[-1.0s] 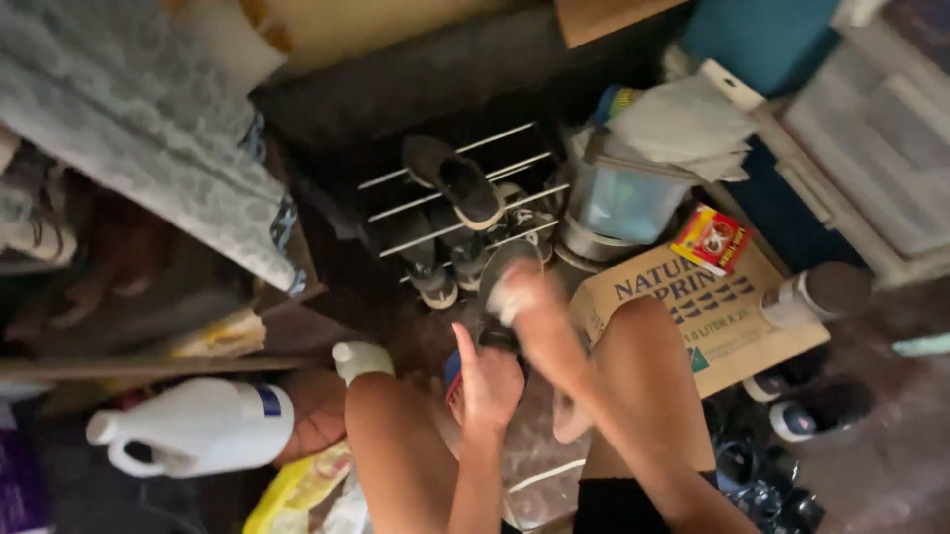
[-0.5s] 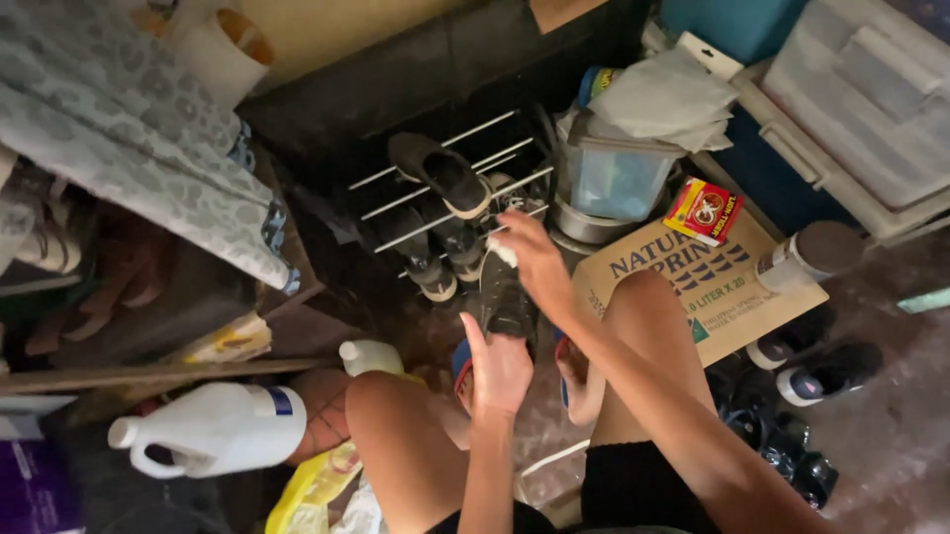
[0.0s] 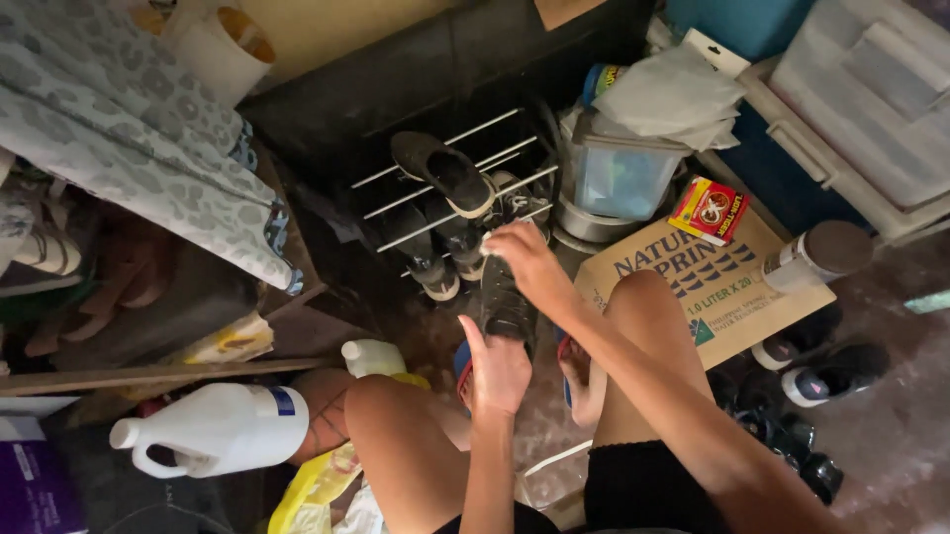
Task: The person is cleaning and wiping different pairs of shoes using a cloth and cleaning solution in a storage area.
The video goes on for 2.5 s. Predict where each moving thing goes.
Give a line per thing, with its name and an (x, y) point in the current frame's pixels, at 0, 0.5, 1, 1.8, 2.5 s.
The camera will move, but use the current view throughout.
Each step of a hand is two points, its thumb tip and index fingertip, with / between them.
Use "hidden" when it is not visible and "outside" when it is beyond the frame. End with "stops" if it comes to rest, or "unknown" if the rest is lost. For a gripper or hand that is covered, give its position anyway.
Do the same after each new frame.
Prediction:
dark lace-up sneaker with white sole: (506, 300) (475, 322) (486, 298) (492, 291) (498, 279)
small white cloth: (490, 242) (473, 272) (479, 271) (491, 277) (469, 278)
left hand: (513, 351)/(510, 345) (482, 322)/(495, 327) (489, 340)/(479, 347) (513, 340)/(502, 350) (471, 352)/(484, 363)
right hand: (492, 253)/(480, 248) (482, 282)/(468, 271) (495, 287)/(474, 275) (512, 292)/(489, 277) (499, 288)/(467, 278)

